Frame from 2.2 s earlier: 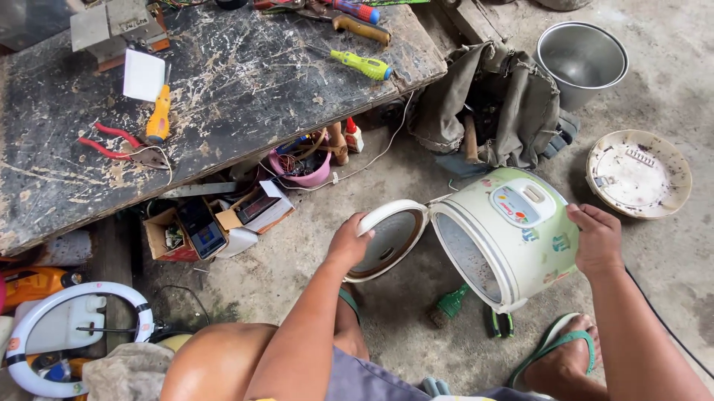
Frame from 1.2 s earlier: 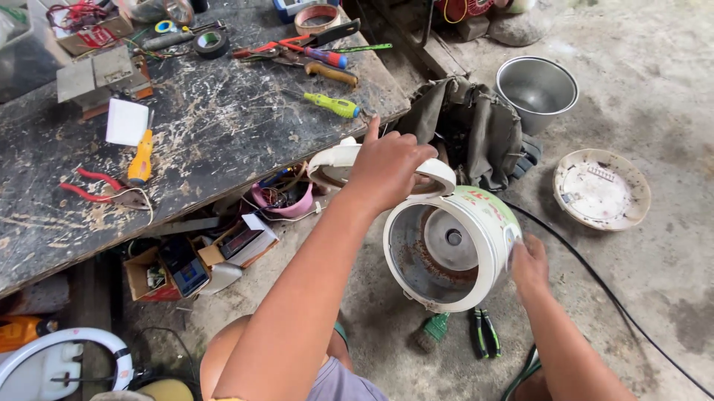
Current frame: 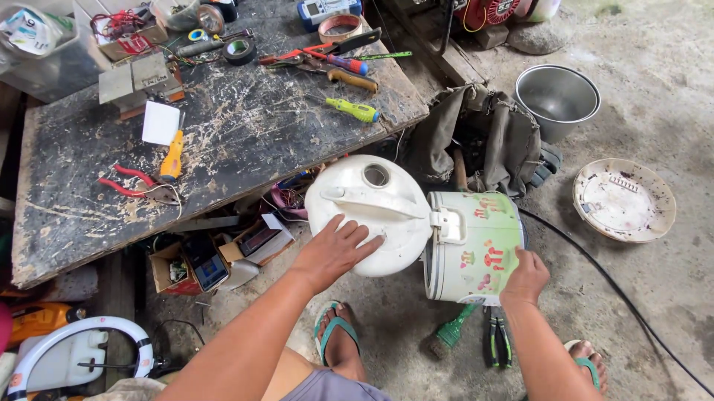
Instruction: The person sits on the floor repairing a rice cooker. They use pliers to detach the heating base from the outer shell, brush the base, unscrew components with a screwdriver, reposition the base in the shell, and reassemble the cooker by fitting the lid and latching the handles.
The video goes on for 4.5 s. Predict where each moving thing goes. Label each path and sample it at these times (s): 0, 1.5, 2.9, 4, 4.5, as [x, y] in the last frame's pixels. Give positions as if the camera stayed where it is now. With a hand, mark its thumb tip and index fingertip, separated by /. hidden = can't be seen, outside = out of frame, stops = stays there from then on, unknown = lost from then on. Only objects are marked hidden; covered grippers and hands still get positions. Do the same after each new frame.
green and white rice cooker body: [474, 247] [472, 255] [481, 258] [490, 263] [480, 265]
white rice cooker lid: [368, 215] [381, 244] [426, 241] [462, 254] [462, 254]
small white plastic hinge cover: [450, 226] [456, 239] [465, 245] [445, 228] [467, 238]
left hand: [350, 253]/[382, 236] [364, 289]/[379, 257] [456, 243]/[446, 243] [433, 221]/[435, 229] [450, 245]/[447, 246]
right hand: [520, 251]/[515, 256] [452, 265]/[447, 216] [460, 272]/[463, 217] [469, 276]/[473, 224] [477, 238]/[473, 234]

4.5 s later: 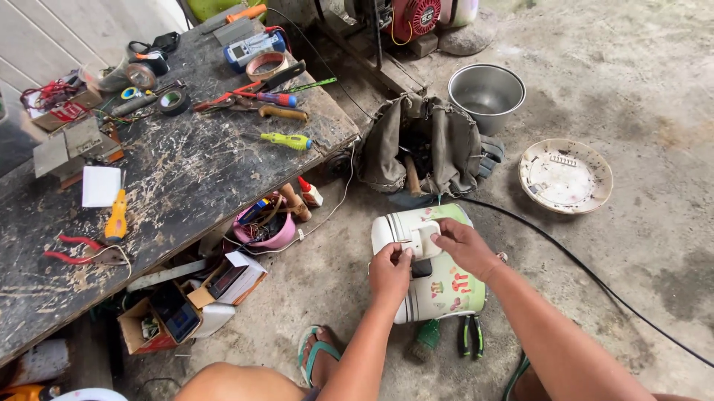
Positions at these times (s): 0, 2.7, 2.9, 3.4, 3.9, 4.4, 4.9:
green and white rice cooker body: [442, 263] [425, 263] [439, 244] [423, 253] [426, 250] [429, 247] [429, 244]
white rice cooker lid: [387, 262] [405, 219] [420, 203] [332, 243] [326, 253] stops
small white plastic hinge cover: [424, 239] [539, 174] stops
left hand: [409, 249]/[408, 250] [365, 283]/[365, 267] [398, 254]/[392, 234] [396, 277]/[388, 253] [387, 288]/[383, 248] [386, 284]/[384, 243] [395, 270]/[391, 254]
right hand: [433, 237]/[429, 234] [561, 229]/[566, 230] [524, 219]/[530, 217] [465, 224]/[464, 216] [409, 264]/[408, 258] [405, 263]/[398, 256] [395, 265]/[395, 257]

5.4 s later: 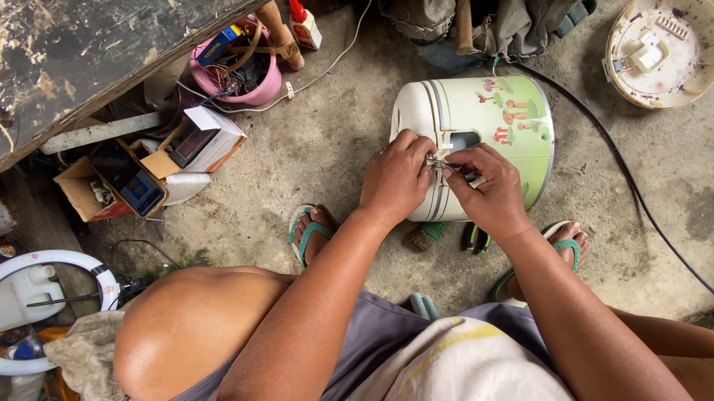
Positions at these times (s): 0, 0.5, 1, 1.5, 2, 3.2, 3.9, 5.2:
green and white rice cooker body: [495, 147] [496, 145] [495, 143] [493, 146] [492, 144] [482, 155] stops
white rice cooker lid: [411, 143] [410, 139] [411, 138] [408, 143] [409, 144] [377, 157] [380, 159] [381, 163]
left hand: [430, 170]/[429, 152] [426, 172]/[448, 145] [421, 173]/[432, 147] [421, 182]/[436, 156] [426, 181]/[402, 148] [377, 170]/[380, 149] stops
right hand: [448, 171]/[450, 161] [461, 168]/[460, 159] [460, 167]/[458, 155] [460, 174]/[454, 154] [459, 172]/[452, 156] [455, 165]/[453, 157] [451, 162]/[451, 158] [439, 176]/[436, 169]

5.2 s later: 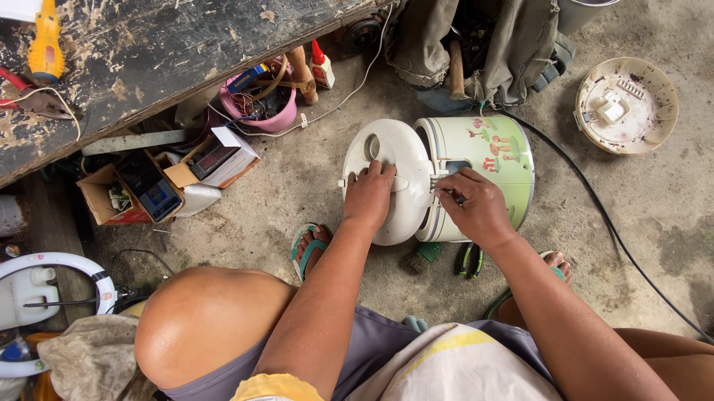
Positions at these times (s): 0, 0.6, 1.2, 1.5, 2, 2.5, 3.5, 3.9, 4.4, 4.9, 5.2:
white rice cooker lid: [387, 182] [384, 181] [383, 183] [384, 185] [374, 196] [383, 192] [386, 180] [386, 182] [386, 181] [382, 180] [376, 176]
bent metal hinge pin: hidden hidden [447, 184] [413, 128] [209, 16] outside stops
right hand: [441, 193]/[439, 186] [439, 190]/[439, 187] [455, 183]/[453, 178] [421, 132]/[418, 131] [198, 7]/[201, 2] [345, 79]/[342, 65] [451, 182]/[451, 178] [452, 182]/[450, 175] [450, 190]/[448, 180] [452, 209]/[449, 172] [452, 200]/[448, 175]

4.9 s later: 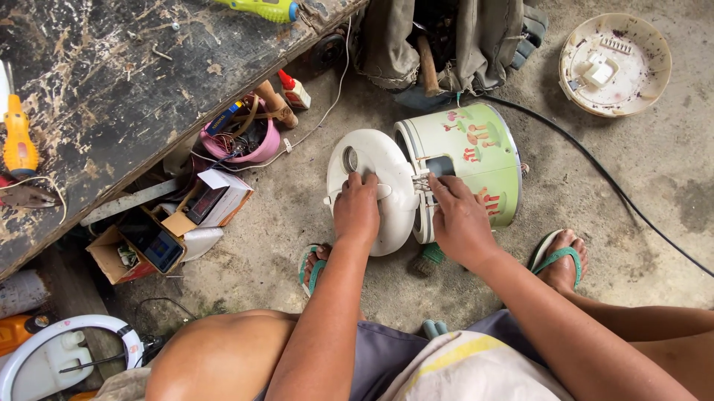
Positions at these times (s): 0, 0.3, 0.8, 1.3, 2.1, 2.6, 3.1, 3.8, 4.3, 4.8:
white rice cooker lid: [370, 192] [362, 190] [382, 196] [379, 194] [378, 199] [382, 212] [379, 213] [377, 203] [374, 208] [369, 200]
bent metal hinge pin: hidden hidden hidden [424, 193] [427, 192] [238, 84] [191, 81] stops
left hand: [367, 195]/[370, 184] [368, 192]/[368, 184] [375, 210]/[378, 188] [369, 206]/[378, 188] [376, 201]/[381, 191] [379, 205]/[382, 203] [377, 207]/[382, 204] [370, 208]/[378, 194] [365, 219]/[370, 203] [357, 215]/[363, 195]
right hand: [441, 211]/[431, 175] [441, 202]/[432, 177] [436, 198]/[431, 187] [425, 194]/[428, 190] [422, 193]/[420, 188] [205, 89]/[203, 83] [204, 83]/[190, 66] [445, 205]/[441, 186] [449, 204]/[443, 185] [451, 206]/[449, 196]

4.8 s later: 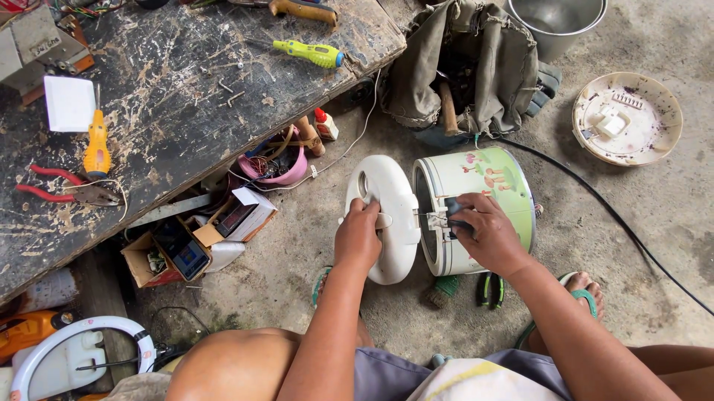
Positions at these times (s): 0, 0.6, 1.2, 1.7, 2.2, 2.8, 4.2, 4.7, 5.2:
white rice cooker lid: [382, 219] [378, 228] [384, 231] [373, 237] [380, 213] [382, 204] [372, 233] stops
brown-handled pliers: [284, 8] [284, 8] [284, 8] [284, 8] [284, 8] [237, 19] [516, 288] [495, 290] [484, 293]
left hand: [369, 232]/[376, 214] [369, 234]/[375, 214] [370, 235]/[379, 217] [373, 236]/[377, 228] [392, 210]/[398, 197] [405, 210]/[408, 199] [368, 225]/[378, 219] [361, 225]/[372, 216] [359, 225]/[371, 216]
right hand: [458, 229]/[456, 220] [493, 210]/[490, 195] [508, 278]/[513, 273] [567, 175]/[571, 167] [327, 15]/outside [231, 27]/[240, 4] [544, 326]/[529, 294] [498, 323]/[487, 284] [480, 324]/[480, 282]

